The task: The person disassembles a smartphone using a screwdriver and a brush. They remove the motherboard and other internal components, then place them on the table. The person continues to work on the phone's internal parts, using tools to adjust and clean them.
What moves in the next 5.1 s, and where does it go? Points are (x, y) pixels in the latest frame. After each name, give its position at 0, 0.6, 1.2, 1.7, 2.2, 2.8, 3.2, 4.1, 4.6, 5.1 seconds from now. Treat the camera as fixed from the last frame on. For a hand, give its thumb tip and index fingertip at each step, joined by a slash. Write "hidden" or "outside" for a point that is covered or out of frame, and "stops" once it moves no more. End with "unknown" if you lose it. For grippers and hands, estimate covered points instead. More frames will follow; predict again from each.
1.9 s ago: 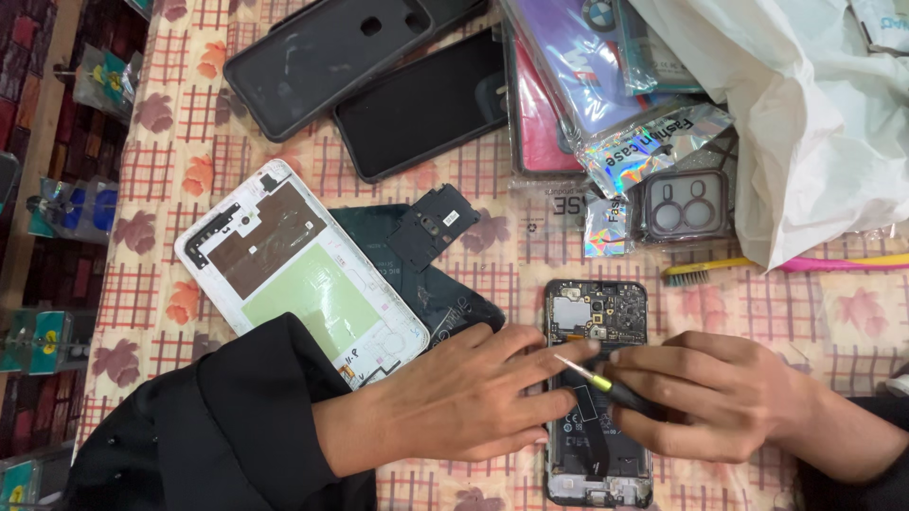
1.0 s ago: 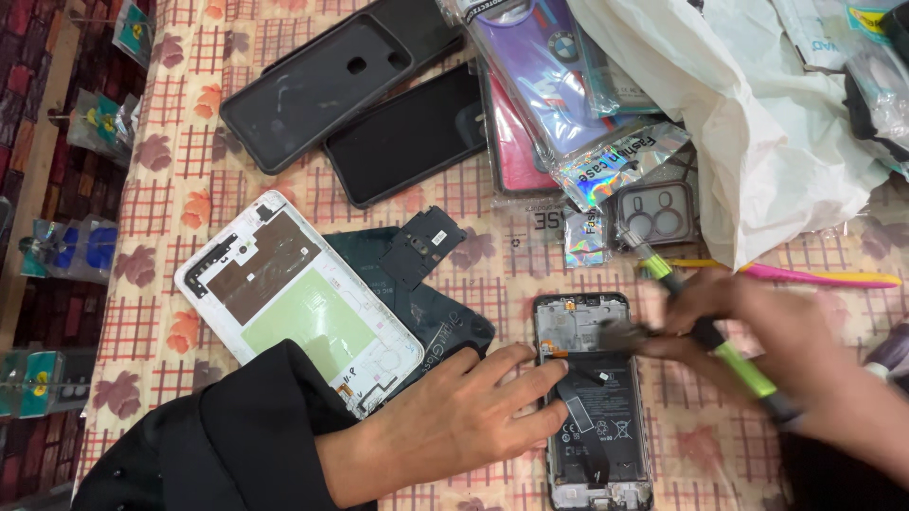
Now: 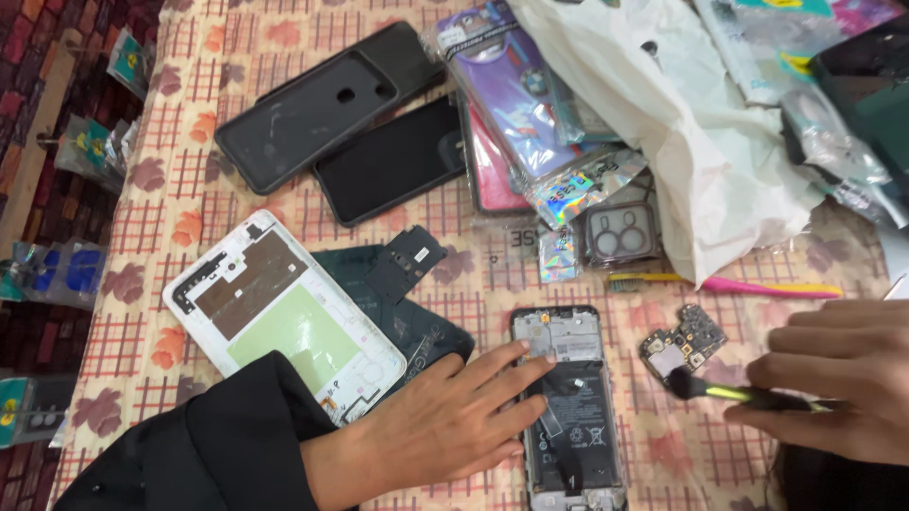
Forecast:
green and black screwdriver: (753, 397) (731, 333) stops
yellow and pink toothbrush: (724, 284) (724, 284) (724, 284) (724, 284) (724, 284) (690, 275) (622, 324) (636, 329) (660, 334) (679, 312)
left hand: (514, 455)/(534, 401) (513, 458)/(536, 398) (512, 454)/(538, 397) (515, 455)/(538, 396) (516, 452)/(538, 396) (510, 435)/(534, 390) (516, 447)/(546, 386) (509, 429)/(535, 382) (518, 437)/(534, 381) (517, 440)/(530, 382)
right hand: (742, 412)/(748, 377) (716, 339)/(727, 301) (720, 333)/(719, 283) (715, 321)/(701, 256) (664, 318)/(660, 293) (695, 292)/(696, 267) (683, 341)/(631, 307) (689, 342)/(645, 321) (710, 327)/(673, 316) (717, 324)/(687, 315)

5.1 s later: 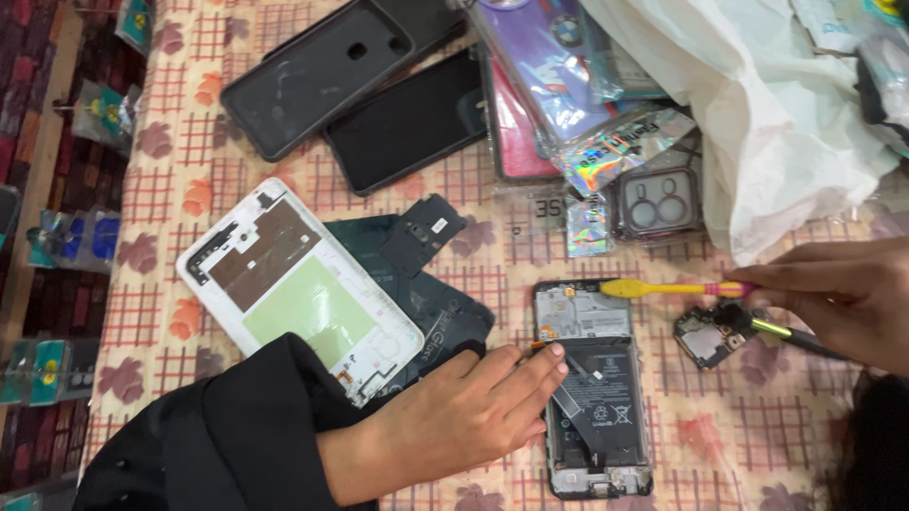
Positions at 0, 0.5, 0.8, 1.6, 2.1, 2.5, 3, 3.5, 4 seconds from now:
yellow and pink toothbrush: (721, 288) (730, 305) (723, 316) (657, 308) (748, 398) (676, 428) (674, 456) (691, 472) (731, 418)
left hand: (537, 427)/(552, 367) (524, 406)/(551, 361) (522, 413)/(553, 370) (519, 417)/(554, 364) (520, 396)/(553, 358) (538, 435)/(570, 377) (539, 445)/(567, 387) (534, 444)/(563, 388) (533, 438)/(563, 368)
right hand: (766, 302)/(731, 291) (763, 307)/(732, 291) (759, 305)/(734, 292) (714, 335)/(674, 304) (762, 413)/(723, 371) (698, 446)/(671, 396) (705, 461)/(684, 420) (729, 467)/(694, 434) (748, 437)/(707, 400)

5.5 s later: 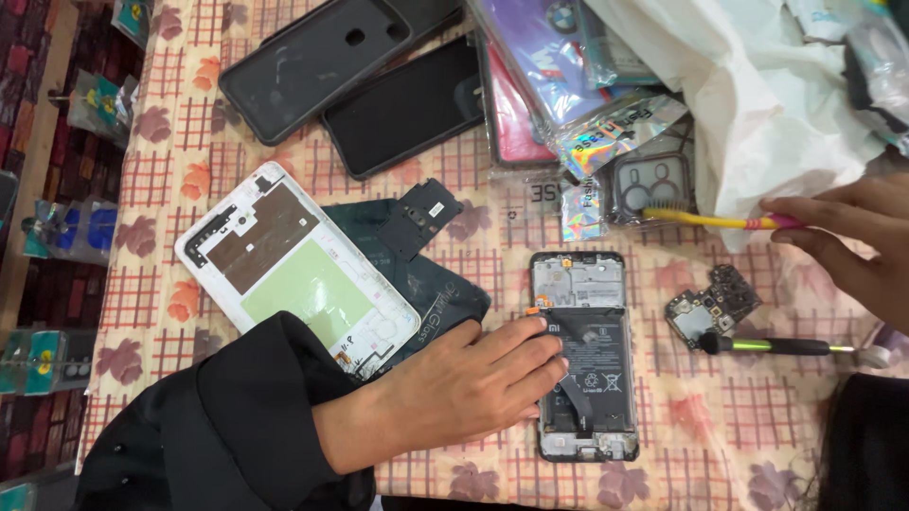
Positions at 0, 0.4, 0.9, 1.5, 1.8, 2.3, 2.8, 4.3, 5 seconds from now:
yellow and pink toothbrush: (760, 223) (783, 251) (781, 221) (795, 231) (797, 230) (801, 232) (814, 231) (794, 252) (794, 252)
black plastic motherboard cover: (419, 219) (419, 219) (419, 219) (607, 279) (601, 281) (598, 284) (606, 281) (589, 290) (735, 273)
left hand: (529, 416)/(556, 361) (470, 284)/(464, 248) (432, 241)/(407, 195) (581, 314)/(582, 269) (577, 316)/(576, 278) (582, 305)/(580, 285) (595, 305)/(589, 280) (561, 344)/(552, 317) (566, 317)/(555, 293)
right hand: (780, 243)/(772, 205) (800, 267)/(784, 232) (792, 234)/(790, 209) (742, 255)/(748, 238) (746, 250)/(747, 232) (743, 255)/(743, 233) (742, 261)/(739, 239) (617, 318)/(603, 269) (752, 244)/(730, 239)

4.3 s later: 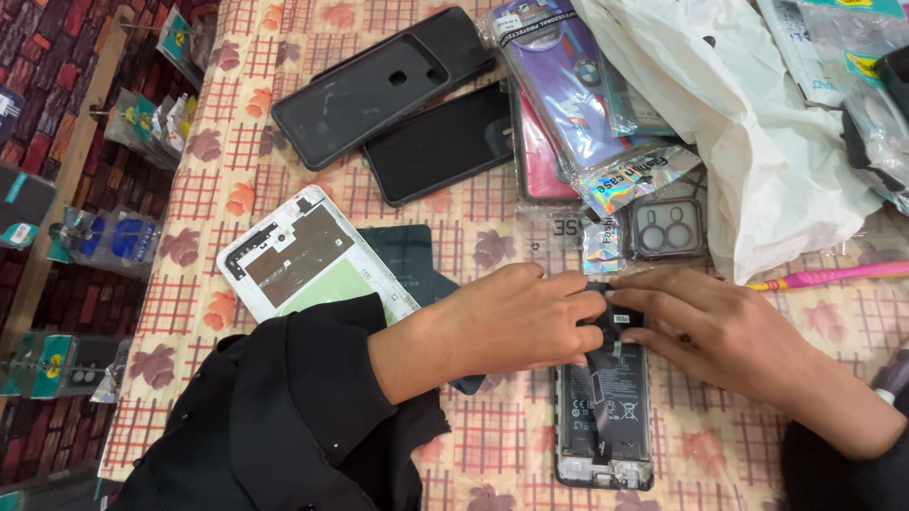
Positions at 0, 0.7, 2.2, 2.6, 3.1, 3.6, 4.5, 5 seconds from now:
phone motherboard: (721, 339) (721, 339) (622, 289) (604, 307) (599, 310) (593, 311) (603, 308) (603, 308)
black plastic motherboard cover: (608, 315) (738, 310) (828, 339) stops
left hand: (576, 366)/(568, 340) (581, 341)/(572, 318) (573, 423)/(574, 357) (573, 428)/(575, 381) (567, 419)/(575, 376) (575, 431)/(575, 377) (542, 348)/(549, 342) (536, 345)/(548, 334)
right hand: (629, 345)/(617, 298) (755, 285)/(734, 279) (646, 320)/(633, 275) (630, 320)/(625, 283) (622, 325)/(612, 290) (614, 326)/(605, 292) (645, 354)/(635, 347) (631, 368)/(625, 356)

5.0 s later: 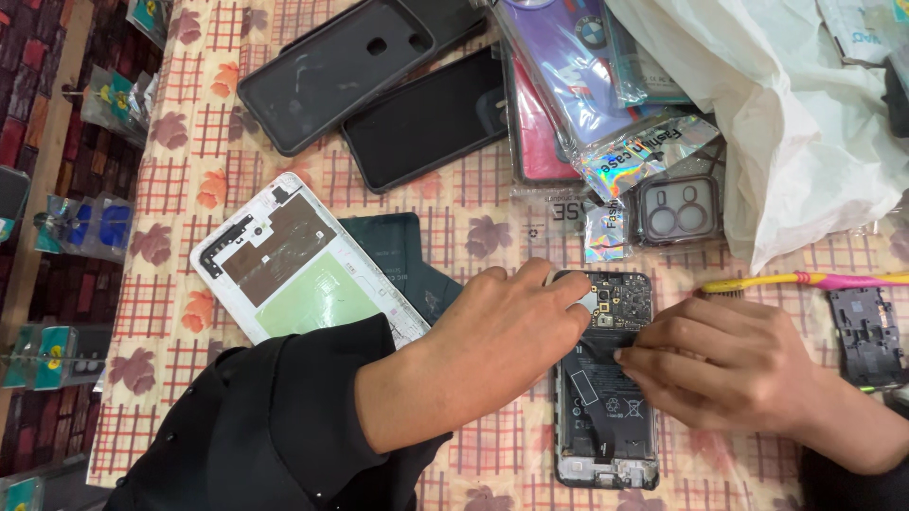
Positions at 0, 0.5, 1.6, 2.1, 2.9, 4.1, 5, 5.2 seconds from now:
green and black screwdriver: (784, 427) (784, 427) hidden hidden hidden (761, 413) (728, 342) (781, 288)
left hand: (536, 341)/(549, 328) (542, 345)/(558, 324) (539, 341)/(556, 325) (566, 328)/(561, 308) (555, 326)/(550, 325) (545, 331)/(550, 325) (442, 238)/(448, 239) (467, 247)/(470, 235)
right hand: (641, 364)/(633, 351) (644, 338)/(637, 324) (653, 353)/(631, 324) (632, 379)/(604, 345) (633, 398)/(589, 372) (729, 415)/(682, 382) (702, 362)/(709, 329) (758, 300)/(842, 195)

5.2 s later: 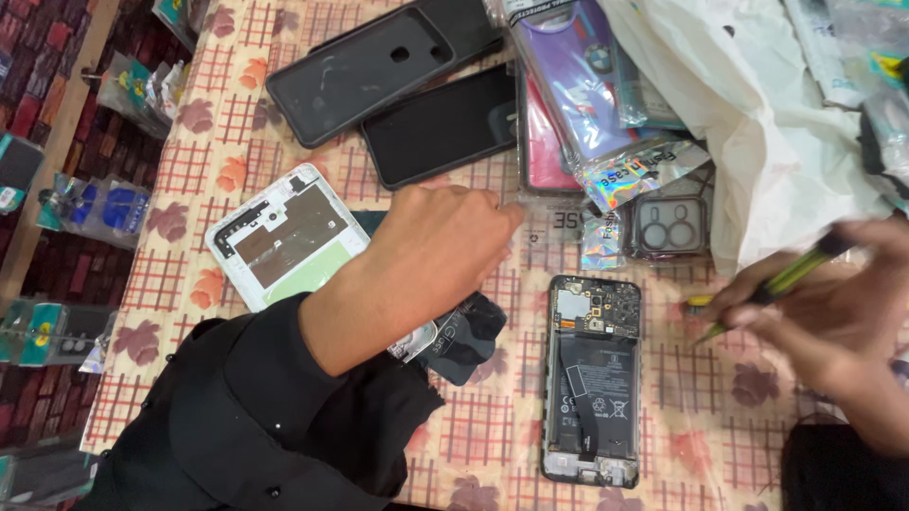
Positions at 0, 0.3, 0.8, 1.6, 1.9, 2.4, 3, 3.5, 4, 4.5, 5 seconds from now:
green and black screwdriver: (774, 287) (797, 270) (800, 284) (805, 306) (794, 300) (749, 286) (742, 287) (682, 340) (680, 343) stops
black plastic motherboard cover: (856, 339) (856, 339) (856, 339) (814, 354) (692, 329) (620, 306) (615, 296) (653, 291) (648, 284) (625, 283) (622, 283)
left hand: (487, 242)/(490, 231) (536, 257)/(523, 226) (550, 266)/(531, 237) (546, 264)/(532, 236) (615, 349)/(603, 287) (585, 312)/(574, 299) (590, 284)/(573, 282) (581, 325)/(589, 279) (581, 332)/(604, 273) (577, 335)/(591, 279) (584, 316)/(592, 277)
right hand: (753, 309)/(833, 218) (776, 290)/(777, 236) (807, 342)/(869, 286) (798, 359)/(801, 301) (725, 314)/(758, 281) (709, 287)/(732, 268) (751, 302)/(723, 260) (670, 346)/(637, 299) (694, 345)/(635, 302) (658, 337)/(635, 303) (646, 348)/(632, 307)

